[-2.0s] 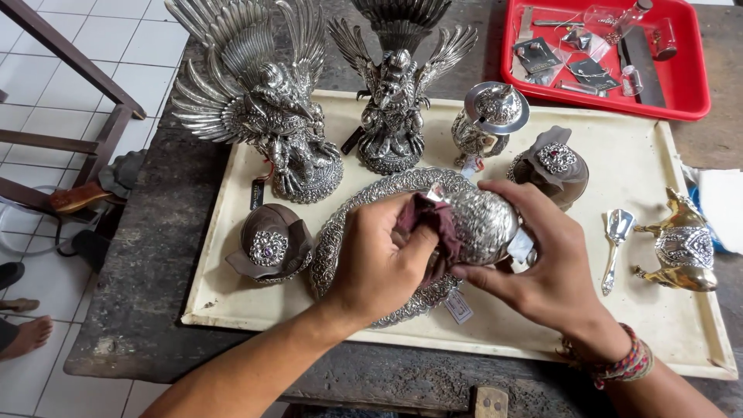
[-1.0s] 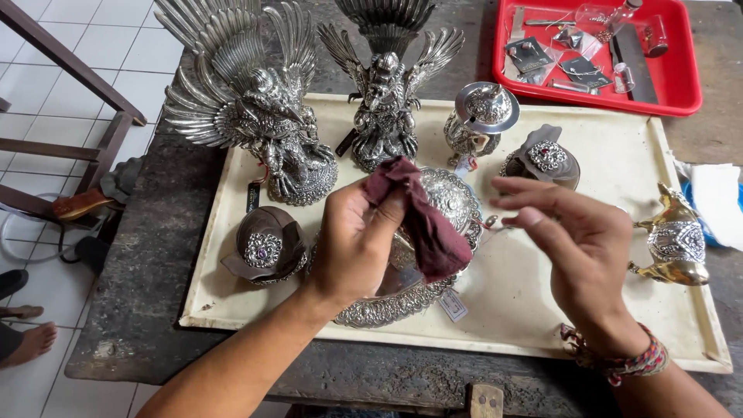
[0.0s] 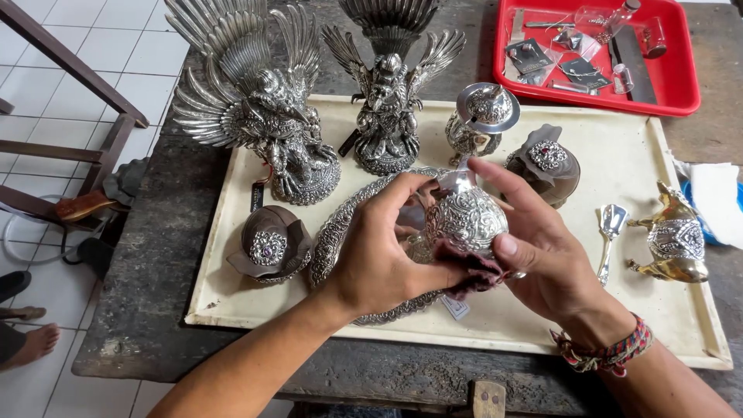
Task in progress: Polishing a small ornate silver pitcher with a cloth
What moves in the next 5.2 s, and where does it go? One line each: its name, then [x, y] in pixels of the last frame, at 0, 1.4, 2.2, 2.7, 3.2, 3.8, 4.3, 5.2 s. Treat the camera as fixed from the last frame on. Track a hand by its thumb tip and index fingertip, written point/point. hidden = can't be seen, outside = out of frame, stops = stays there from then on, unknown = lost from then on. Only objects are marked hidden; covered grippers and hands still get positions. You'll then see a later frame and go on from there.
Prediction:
small ornate silver pitcher: [466, 223] [471, 238] [471, 239] [447, 223] [465, 218] [450, 220] [469, 214] [461, 221]
maroon polishing cloth: [470, 268] [429, 258] [448, 265] [459, 263] [441, 248] [441, 244] [429, 234] [443, 242]
left hand: [470, 270]/[450, 187] [410, 246]/[430, 212] [450, 272]/[470, 200] [463, 240]/[436, 178] [446, 236]/[440, 153] [448, 226]/[451, 178] [422, 219]/[443, 176] [446, 236]/[452, 180]
right hand: [499, 245]/[471, 163] [510, 257]/[526, 139] [516, 259]/[505, 152] [481, 264]/[501, 165] [466, 275]/[492, 181] [453, 265]/[472, 204] [461, 267]/[488, 182] [452, 270]/[484, 192]

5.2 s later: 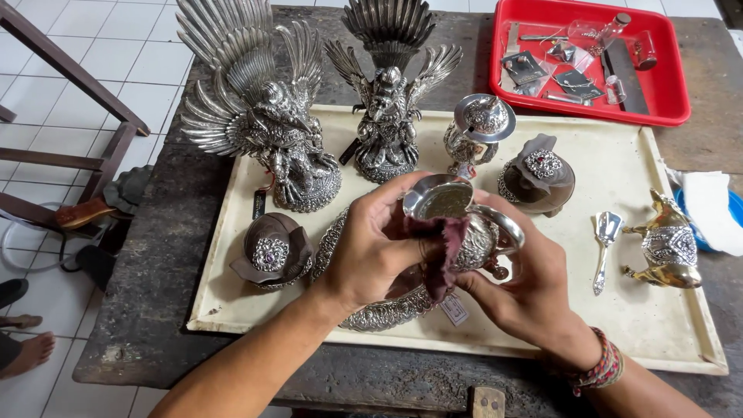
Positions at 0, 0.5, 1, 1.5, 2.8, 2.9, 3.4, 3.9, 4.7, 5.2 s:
small ornate silver pitcher: [462, 228] [468, 228] [460, 223] [473, 223] [477, 203] [483, 191] [468, 195] [457, 204] [456, 213] [495, 207]
maroon polishing cloth: [445, 248] [435, 240] [454, 247] [443, 231] [460, 207] [458, 196] [476, 214] [469, 220] [476, 241] [457, 226]
left hand: [448, 243]/[453, 188] [451, 248]/[459, 189] [471, 263]/[454, 188] [447, 243]/[446, 183] [475, 218]/[469, 199] [465, 209]/[466, 202] [477, 228]/[480, 209] [478, 229]/[460, 203] [485, 246]/[453, 210] [460, 237]/[466, 233]
right hand: [453, 276]/[484, 200] [449, 287]/[482, 206] [445, 272]/[480, 203] [452, 280]/[487, 200] [450, 261]/[497, 171] [461, 249]/[504, 157] [460, 256]/[500, 180] [452, 257]/[485, 193] [464, 252]/[489, 190] [481, 263]/[503, 170]

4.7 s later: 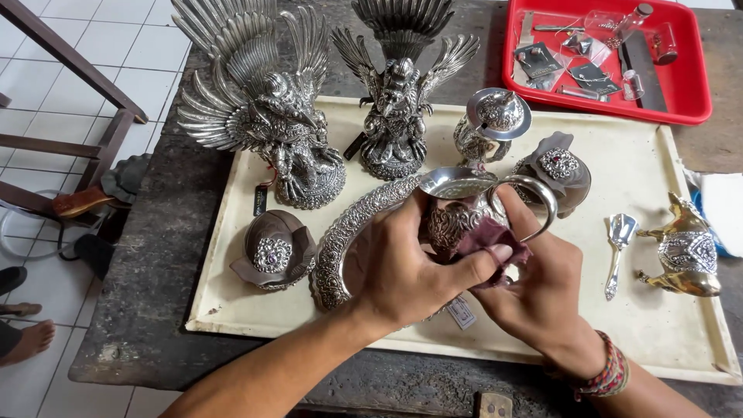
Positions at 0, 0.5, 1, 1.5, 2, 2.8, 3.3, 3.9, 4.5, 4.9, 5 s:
small ornate silver pitcher: [467, 215] [508, 210] [477, 206] [486, 211] [498, 216] [475, 212] [502, 227] [508, 232] [508, 243] [502, 242] [496, 233]
maroon polishing cloth: [489, 246] [468, 230] [466, 231] [496, 252] [459, 224] [484, 239] [468, 237] [462, 234] [463, 255] [465, 255] [459, 244]
left hand: [499, 253]/[463, 212] [471, 242]/[478, 237] [482, 247]/[480, 196] [498, 265]/[482, 206] [467, 232]/[472, 211] [495, 263]/[478, 190] [473, 255]/[465, 211] [468, 241]/[469, 225] [454, 262]/[478, 226] [461, 260]/[479, 224] [463, 248]/[478, 221]
right hand: [473, 255]/[500, 191] [492, 269]/[516, 170] [468, 262]/[505, 192] [493, 276]/[493, 184] [481, 275]/[491, 184] [473, 268]/[497, 193] [489, 294]/[486, 192] [514, 299]/[490, 201] [512, 317]/[496, 207] [498, 314]/[492, 210] [489, 301]/[485, 201]

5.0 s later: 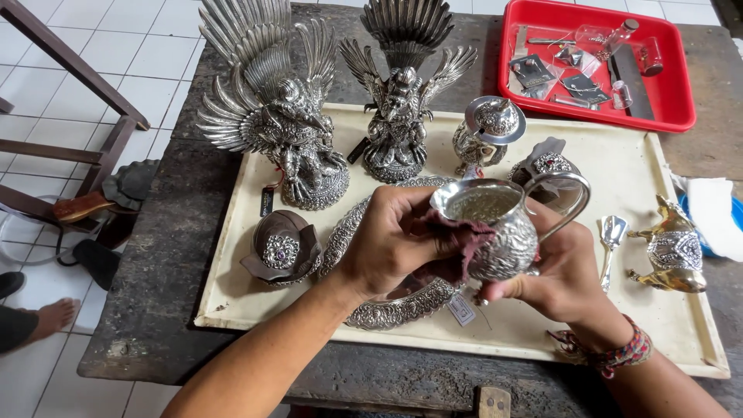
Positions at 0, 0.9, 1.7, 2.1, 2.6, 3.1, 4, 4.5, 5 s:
small ornate silver pitcher: [495, 232] [487, 224] [502, 225] [467, 215] [486, 213] [498, 216] [496, 216] [484, 216] [489, 220]
maroon polishing cloth: [461, 242] [448, 225] [447, 228] [473, 247] [465, 225] [467, 237] [466, 248] [478, 258] [474, 265]
left hand: [465, 244]/[478, 220] [454, 224]/[456, 225] [437, 228]/[448, 236] [485, 257]/[475, 199] [474, 253]/[477, 211] [473, 249]/[478, 234] [477, 254]/[483, 223] [489, 263]/[473, 231] [469, 253]/[466, 245]
right hand: [489, 297]/[484, 203] [478, 284]/[479, 193] [506, 286]/[488, 224] [456, 268]/[461, 209] [466, 278]/[489, 185] [493, 275]/[483, 208] [495, 281]/[482, 211] [471, 296]/[470, 211] [461, 296]/[472, 206]

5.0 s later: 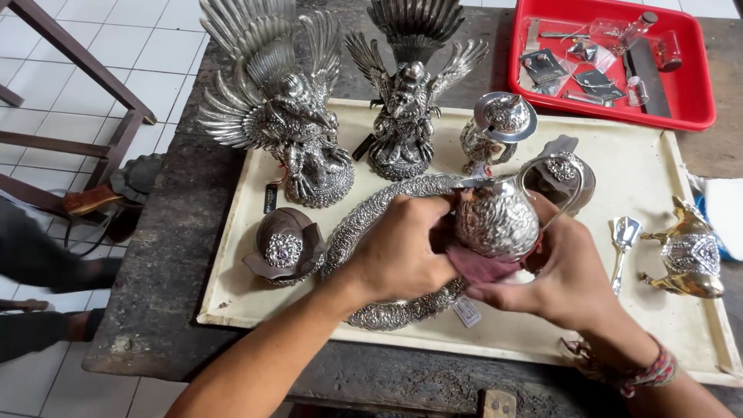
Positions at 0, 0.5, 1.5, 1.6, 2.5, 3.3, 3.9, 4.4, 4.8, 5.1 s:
small ornate silver pitcher: [496, 219] [488, 220] [490, 204] [502, 202] [498, 210] [537, 232] [504, 259] [497, 261] [464, 228] [495, 230]
maroon polishing cloth: [479, 265] [500, 268] [486, 253] [479, 251] [483, 259] [453, 247] [440, 277] [438, 274] [486, 259] [471, 261]
left hand: [475, 252]/[471, 244] [514, 274]/[474, 231] [500, 245]/[482, 232] [492, 244]/[498, 223] [519, 251]/[493, 203] [460, 241]/[462, 237] [467, 288]/[465, 242] [462, 301]/[474, 230] [509, 266]/[469, 192] [496, 267]/[498, 185]
right hand: [465, 296]/[478, 204] [474, 292]/[495, 195] [533, 205]/[484, 194] [545, 200]/[481, 195] [535, 222]/[489, 194] [614, 230]/[506, 201] [522, 321]/[499, 215] [524, 321]/[496, 218] [468, 285]/[478, 207] [503, 285]/[495, 224]

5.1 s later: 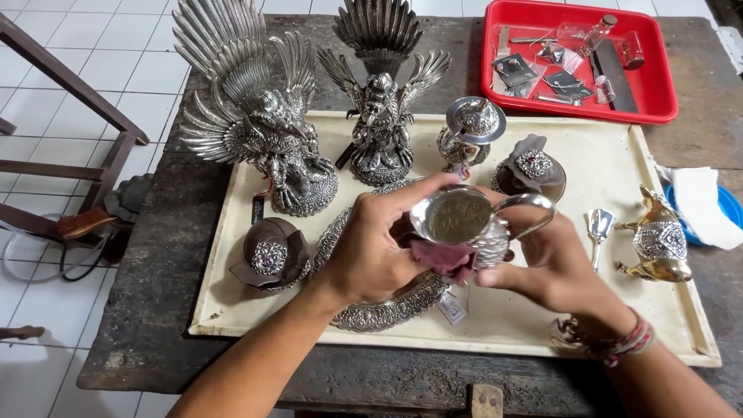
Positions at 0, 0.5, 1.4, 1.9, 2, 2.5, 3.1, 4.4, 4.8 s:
small ornate silver pitcher: [467, 226] [468, 225] [445, 222] [455, 213] [441, 211] [438, 209] [452, 206] [469, 210] [456, 209]
maroon polishing cloth: [443, 257] [429, 239] [450, 236] [458, 224] [459, 234] [458, 228] [465, 243] [453, 232] [464, 252]
left hand: [466, 261]/[466, 184] [456, 246]/[455, 190] [472, 228]/[449, 187] [454, 225]/[447, 177] [456, 228]/[447, 181] [454, 223]/[453, 193] [458, 240]/[453, 196] [441, 221]/[445, 214] [454, 251]/[449, 230]
right hand: [479, 279]/[469, 221] [467, 284]/[463, 217] [478, 217]/[457, 216] [439, 283]/[450, 210] [436, 275]/[442, 219] [441, 263]/[456, 203] [446, 259]/[468, 189] [450, 268]/[466, 194] [458, 264]/[484, 189]

